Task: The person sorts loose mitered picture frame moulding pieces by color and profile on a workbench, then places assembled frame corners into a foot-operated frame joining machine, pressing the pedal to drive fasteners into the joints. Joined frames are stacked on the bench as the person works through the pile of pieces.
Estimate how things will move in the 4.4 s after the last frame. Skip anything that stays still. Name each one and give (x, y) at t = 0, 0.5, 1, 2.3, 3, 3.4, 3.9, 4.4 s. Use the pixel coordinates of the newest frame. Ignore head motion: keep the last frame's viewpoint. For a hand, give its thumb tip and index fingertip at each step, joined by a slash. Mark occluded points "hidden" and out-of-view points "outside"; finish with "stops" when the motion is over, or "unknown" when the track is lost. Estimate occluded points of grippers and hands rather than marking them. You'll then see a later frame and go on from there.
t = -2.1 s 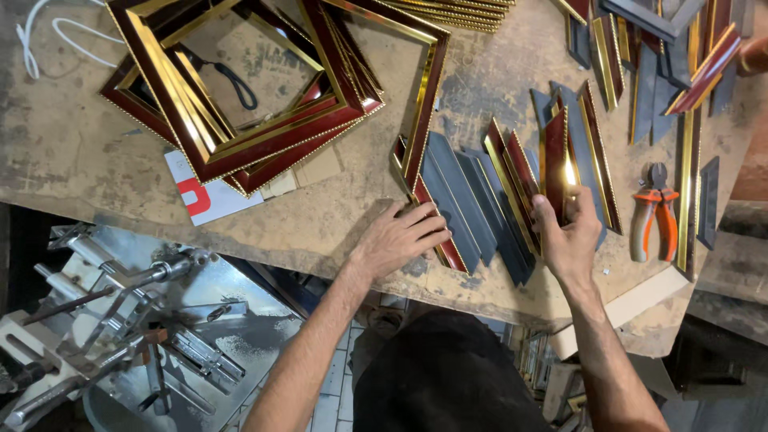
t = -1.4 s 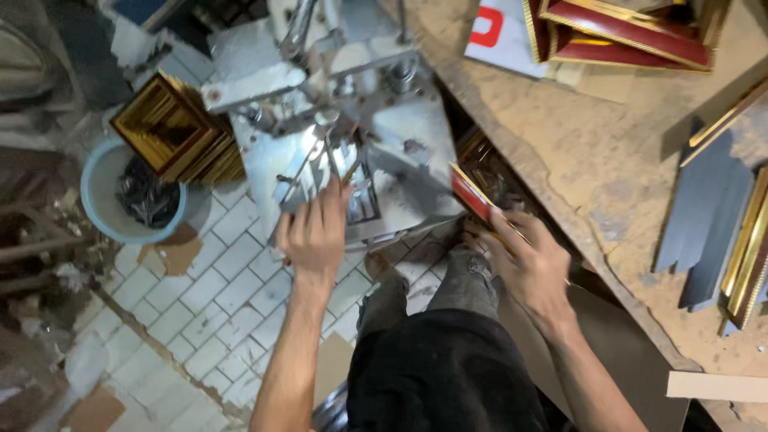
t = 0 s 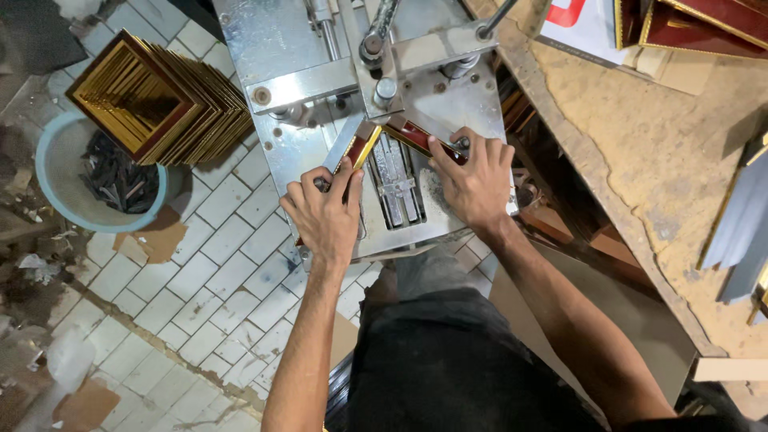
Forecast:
long red and gold moulding strip: (342, 178) (366, 224) (733, 2) (692, 191) (493, 149) (214, 253) (344, 171) (345, 174)
short red and gold moulding strip: (437, 149) (421, 199) (723, 127) outside (360, 307) (309, 347) (374, 277) (366, 275)
L-shaped red and gold frame half: outside outside outside (760, 201) (590, 186) (511, 199) (480, 197) (483, 207)
left hand: (360, 174)/(348, 159) (370, 239)/(356, 226) (602, 280)/(633, 265) (698, 222)/(671, 194) (424, 292)/(400, 260) (244, 304)/(208, 302) (352, 191)/(340, 171) (360, 174)/(346, 154)
right hand: (431, 162)/(426, 136) (446, 214)/(460, 191) (712, 170)/(745, 157) (750, 132)/(756, 127) (574, 181)/(607, 155) (493, 198)/(495, 168) (445, 167)/(447, 143) (432, 158)/(430, 138)

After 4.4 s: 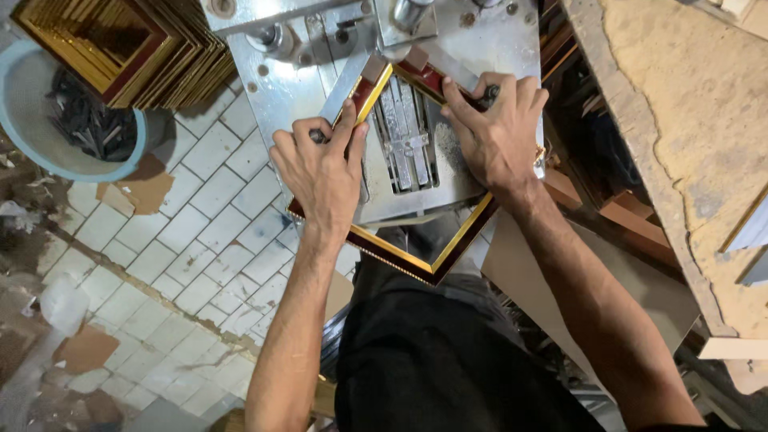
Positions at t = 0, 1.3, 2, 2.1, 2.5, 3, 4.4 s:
long red and gold moulding strip: (348, 130) (412, 165) (473, 216) (473, 219) (470, 218) (451, 208) outside
short red and gold moulding strip: (370, 244) (504, 197) (457, 92) (454, 96) (449, 87) (430, 82) outside
L-shaped red and gold frame half: (504, 174) (368, 285) (299, 199) (299, 201) (301, 195) (300, 182) outside
left hand: (365, 131)/(349, 106) (328, 208)/(327, 194) (358, 130)/(346, 103) (361, 134)/(347, 108) (362, 130)/(348, 107) (331, 156)/(286, 150) (659, 171)/(677, 167)
right hand: (448, 113)/(447, 90) (477, 204)/(506, 193) (452, 115)/(452, 84) (451, 119)/(451, 86) (450, 115)/(445, 84) (436, 122)/(439, 83) (647, 219)/(692, 209)

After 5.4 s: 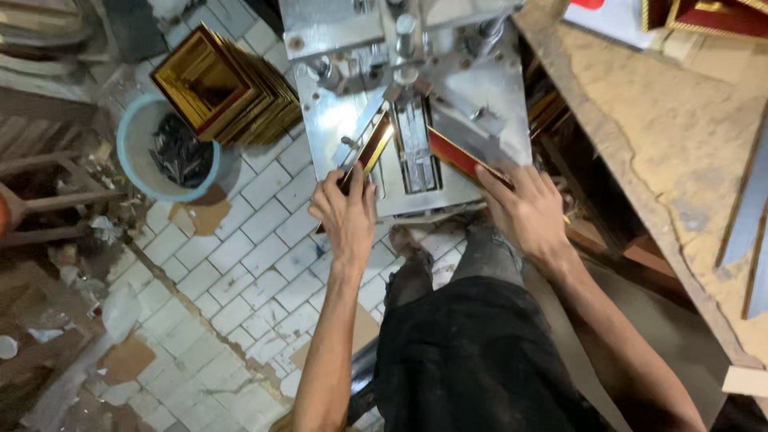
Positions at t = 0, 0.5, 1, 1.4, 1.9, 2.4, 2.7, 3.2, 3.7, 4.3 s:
long red and gold moulding strip: (358, 168) (368, 143) (369, 146) (376, 156) (742, 67) stops
short red and gold moulding strip: (480, 170) (457, 117) (458, 122) (454, 141) outside outside stops
left hand: (370, 184)/(358, 164) (392, 154)/(378, 131) (387, 152)/(376, 138) (382, 169)/(371, 156) (426, 255)/(419, 238) (434, 280)/(426, 267) (409, 272)/(394, 273) (414, 295)/(383, 294) (413, 293)/(403, 290) (422, 345)/(419, 340)
right hand: (497, 197)/(492, 171) (452, 131)/(452, 105) (448, 137)/(455, 119) (449, 166)/(465, 135) (745, 173)/outside (648, 193)/(661, 180) (668, 183)/(674, 177) (718, 180)/(717, 177) (741, 176)/(742, 167) (755, 174)/(752, 167)

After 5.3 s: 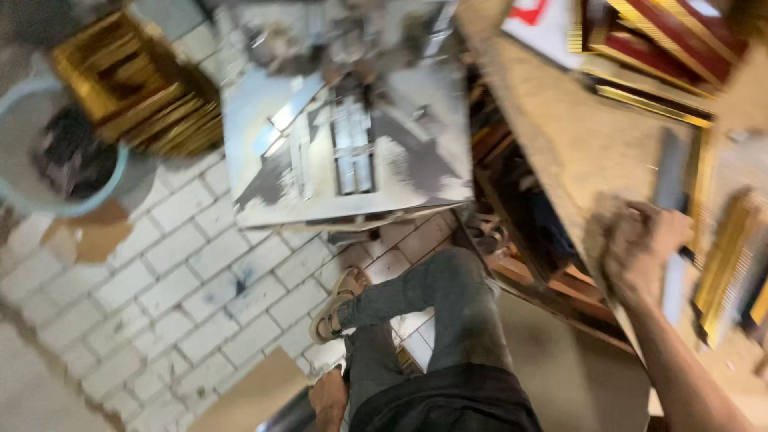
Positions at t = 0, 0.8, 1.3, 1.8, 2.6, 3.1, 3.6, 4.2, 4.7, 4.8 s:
long red and gold moulding strip: (648, 98) (617, 124) (644, 122) (644, 122) (644, 122) (644, 122) (644, 122) (644, 122) (685, 244) (679, 250)
short red and gold moulding strip: (700, 192) (700, 180) (747, 167) (747, 167) (747, 167) (747, 167) (747, 167) (747, 167) (613, 163) (669, 143)
long red and gold moulding strip: (668, 174) (668, 174) (660, 207) (645, 224) (303, 130) (299, 136) (303, 138) (386, 226) (350, 228) (316, 202)
short red and gold moulding strip: (674, 276) (674, 276) (662, 252) (712, 261) (414, 134) (397, 124) (396, 120) (335, 288) (349, 341) (337, 322)
left hand: (344, 366)/(345, 362) (408, 285)/(410, 268) (569, 240)/(619, 228) (601, 231)/(616, 209) (313, 165)/(302, 148) (317, 167)/(307, 145) (316, 159)/(307, 138) (321, 239)/(318, 225) (308, 269)/(290, 245) (291, 251)/(276, 223)
right hand: (627, 214)/(632, 206) (653, 211)/(696, 208) (615, 265)/(645, 252) (701, 282)/(709, 269) (420, 175)/(420, 149) (401, 158)/(396, 129) (390, 147)/(387, 115) (446, 224)/(444, 193) (630, 180)/(631, 150) (654, 173)/(667, 136)

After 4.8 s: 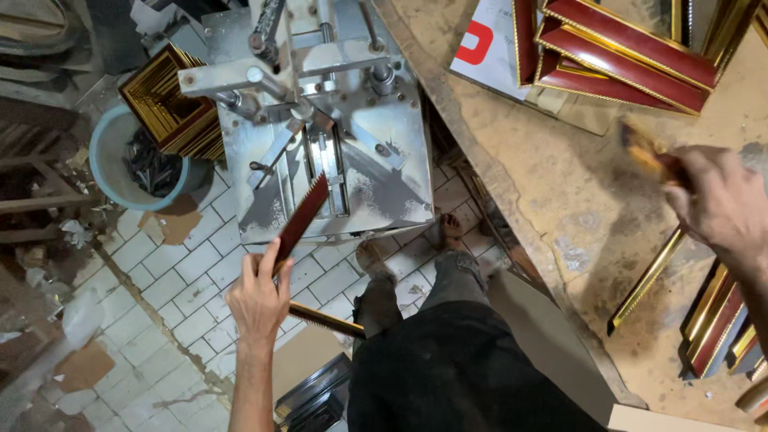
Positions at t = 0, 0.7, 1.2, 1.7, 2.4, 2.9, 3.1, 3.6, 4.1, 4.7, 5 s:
long red and gold moulding strip: (654, 270) (394, 249) (392, 249) (383, 254) (276, 238) (294, 177) (294, 166) (297, 169) (289, 170) (411, 3) outside
short red and gold moulding strip: (658, 156) (380, 155) (379, 155) (371, 149) (339, 191) (300, 274) (290, 257) (292, 260) (292, 270) hidden hidden
long red and gold moulding strip: (298, 226) (304, 168) (306, 172) (306, 170) (407, 272) (409, 263) (405, 251) (404, 258) (388, 257) (651, 63) outside
short red and gold moulding strip: (322, 319) (305, 265) (305, 264) (307, 265) (326, 310) (385, 163) (380, 149) (380, 151) (367, 151) hidden hidden
left hand: (293, 258)/(278, 236) (314, 179)/(303, 158) (317, 176)/(308, 160) (318, 167)/(310, 151) (283, 287)/(286, 283) (318, 188)/(306, 169) (313, 173)/(303, 156) (317, 176)/(309, 160) (288, 193)/(255, 183) (342, 259)/(326, 237) (365, 247)/(352, 244)
right hand: (647, 184)/(659, 147) (389, 177)/(385, 153) (388, 173)/(384, 149) (382, 165)/(376, 140) (367, 208)/(380, 186) (396, 211)/(404, 198) (376, 167)/(377, 143) (377, 165)/(374, 142) (363, 168)/(364, 142) (495, 172)/(500, 140) (547, 75)/(575, 19)

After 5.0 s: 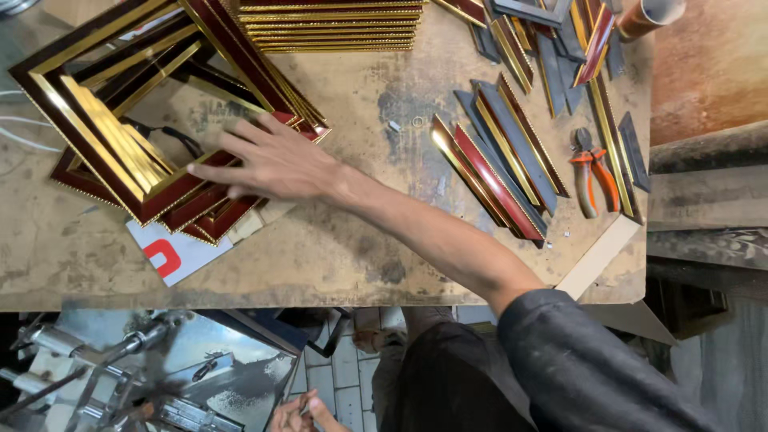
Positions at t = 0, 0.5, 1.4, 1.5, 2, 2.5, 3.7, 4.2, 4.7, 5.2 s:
long red and gold moulding strip: (468, 174) (439, 186) (291, 430) outside (181, 421) (188, 418) (332, 238) stops
short red and gold moulding strip: (496, 180) (467, 206) (331, 346) (278, 377) (213, 358) (207, 361) (420, 223) (430, 226) stops
long grey-backed moulding strip: hidden hidden (439, 294) (439, 294) (439, 294) (439, 294) (439, 294) (478, 222) (242, 386) outside
short grey-backed moulding strip: hidden (518, 153) (518, 153) (518, 153) (518, 153) (518, 153) (518, 153) (619, 154) (370, 269) (208, 365)
left hand: (309, 389)/(301, 397) (362, 316)/(334, 308) (311, 409)/(292, 409) outside (218, 402)/(195, 397) (222, 396)/(201, 394) (331, 377)/(315, 369) (462, 213)/(469, 206) (260, 403)/(241, 391) (209, 401)/(188, 398)
right hand: (240, 195)/(201, 163) (459, 218)/(468, 188) (359, 344)/(341, 333) (308, 361)/(283, 336) (267, 340)/(245, 332) (248, 340)/(224, 336) (445, 215)/(456, 188) (610, 173)/(591, 175) (415, 283)/(405, 262) (254, 345)/(233, 338)

